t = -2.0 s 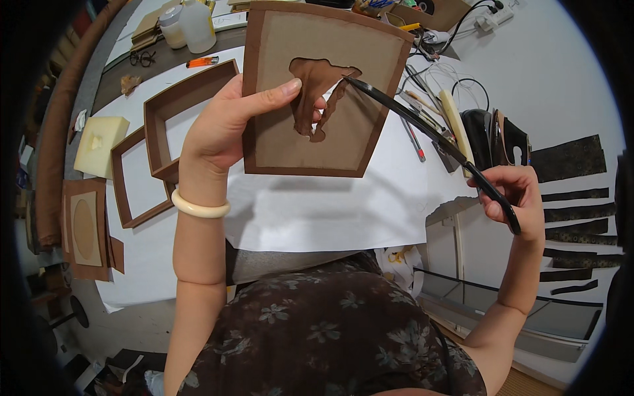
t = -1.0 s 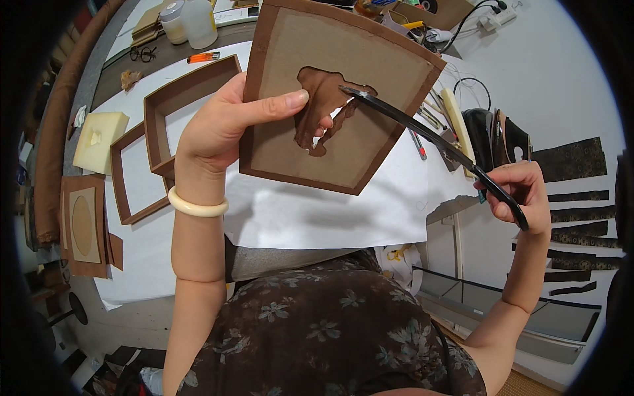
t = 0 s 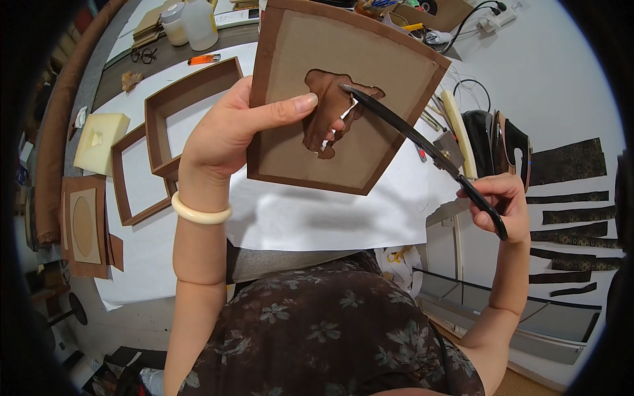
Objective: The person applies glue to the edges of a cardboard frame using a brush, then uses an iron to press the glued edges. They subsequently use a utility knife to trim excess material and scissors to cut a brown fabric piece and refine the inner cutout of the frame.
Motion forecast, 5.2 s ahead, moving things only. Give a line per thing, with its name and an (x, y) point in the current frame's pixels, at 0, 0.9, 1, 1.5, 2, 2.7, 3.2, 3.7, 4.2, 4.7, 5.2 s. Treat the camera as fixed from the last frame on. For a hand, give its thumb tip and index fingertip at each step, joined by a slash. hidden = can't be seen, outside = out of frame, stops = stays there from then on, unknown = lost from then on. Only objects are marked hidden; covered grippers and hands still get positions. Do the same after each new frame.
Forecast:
brown fabric-edged cardboard frame with cutout: (340, 102) (342, 104) (343, 104) (343, 105) (339, 113) (333, 124) (334, 121) (342, 89) (301, 40) (263, 24) (266, 25)
large black scissors: (446, 165) (441, 165) (441, 166) (441, 166) (441, 169) (444, 173) (504, 125) (440, 52) (472, 91) (399, 152) (393, 157)
left hand: (314, 101)/(329, 82) (318, 105)/(334, 89) (319, 106)/(333, 88) (318, 107)/(324, 84) (322, 115)/(326, 97) (321, 127)/(329, 113) (321, 120)/(317, 112) (267, 62)/(246, 35) (305, 59)/(297, 37) (277, 45)/(262, 24) (280, 45)/(267, 29)
right hand: (475, 221)/(463, 192) (471, 226)/(457, 199) (471, 227)/(457, 199) (469, 225)/(456, 198) (469, 225)/(459, 197) (469, 227)/(460, 199) (492, 190)/(486, 157) (403, 58)/(422, 41) (398, 85)/(409, 88) (422, 216)/(402, 191) (425, 215)/(397, 198)

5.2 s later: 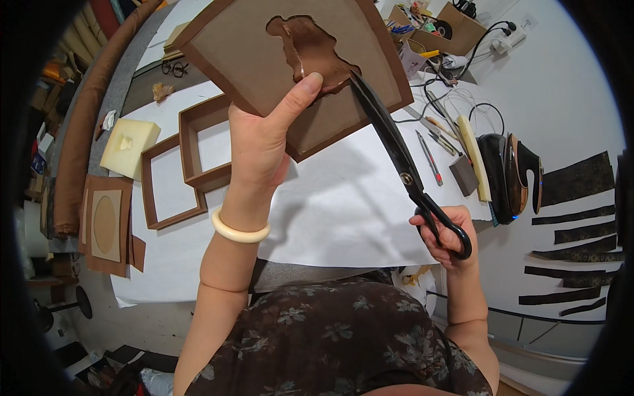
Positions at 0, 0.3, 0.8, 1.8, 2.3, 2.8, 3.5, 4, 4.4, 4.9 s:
brown fabric-edged cardboard frame with cutout: (303, 59) (304, 60) (309, 61) (320, 68) (324, 70) (326, 71) (329, 73) (321, 73) (319, 77) (319, 80)
large black scissors: (410, 180) (413, 182) (422, 178) (436, 174) (434, 173) (432, 173) (420, 169) (391, 179) (377, 183) (366, 185)
left hand: (316, 79)/(303, 62) (318, 82)/(306, 62) (325, 90)/(308, 62) (336, 99)/(319, 69) (338, 103)/(322, 72) (339, 103)/(323, 72) (343, 105)/(329, 77) (339, 106)/(321, 81) (338, 113)/(318, 84) (338, 113)/(317, 86)
right hand: (438, 233)/(413, 218) (443, 232)/(416, 220) (450, 231)/(430, 213) (460, 231)/(448, 209) (456, 229)/(446, 209) (457, 227)/(444, 206) (441, 226)/(429, 205) (407, 240)/(394, 215) (396, 245)/(374, 224) (375, 245)/(362, 229)

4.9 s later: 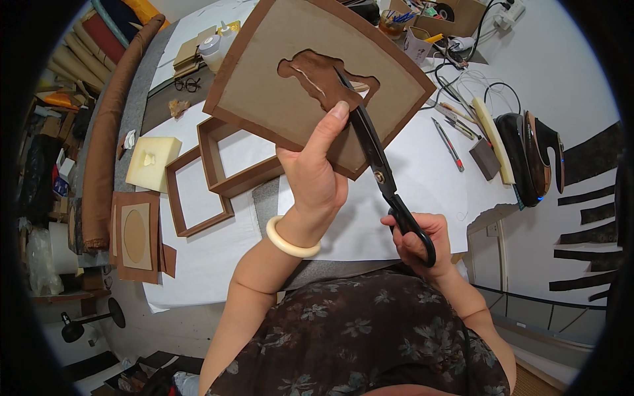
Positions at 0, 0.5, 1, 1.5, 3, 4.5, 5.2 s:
brown fabric-edged cardboard frame with cutout: (320, 80) (331, 82) (341, 84) (345, 83) (361, 91) (370, 100) (366, 97)
large black scissors: (382, 176) (407, 171) (427, 168) (435, 163) (473, 158) (477, 159) (511, 146)
left hand: (342, 110)/(320, 86) (350, 112)/(330, 86) (358, 116)/(339, 88) (361, 117)/(347, 91) (367, 129)/(359, 104) (369, 138)/(363, 109) (369, 129)/(361, 100)
right hand: (396, 236)/(382, 221) (420, 234)/(410, 209) (444, 228)/(430, 204) (453, 224)/(444, 199) (495, 223)/(487, 190) (500, 218)/(493, 185) (499, 206)/(497, 173)

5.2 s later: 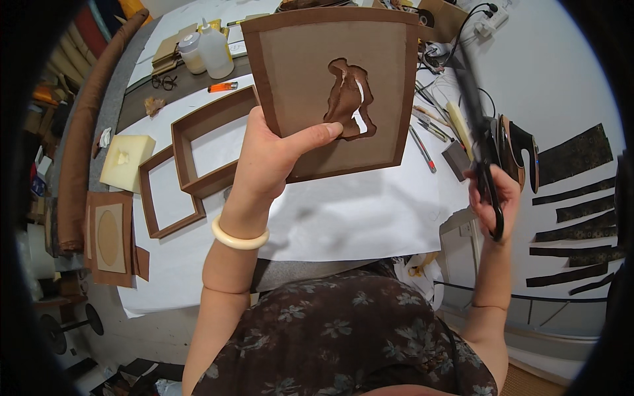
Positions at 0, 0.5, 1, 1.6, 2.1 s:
brown fabric-edged cardboard frame with cutout: (337, 96) (403, 141) (211, 100) (226, 129) (316, 164)
large black scissors: (481, 144) (495, 139) (392, 153) stops
small brown fabric scrap: (345, 104) (347, 152) (347, 196) hidden hidden
left hand: (339, 128)/(331, 99) (381, 164)/(375, 122) (158, 101)/(182, 84) (183, 140)/(207, 122) (281, 147)/(310, 149)
right hand: (470, 203)/(467, 171) (443, 164)/(458, 156) (407, 180)/(409, 166) (441, 274)/(433, 257) (443, 124)/(439, 119)

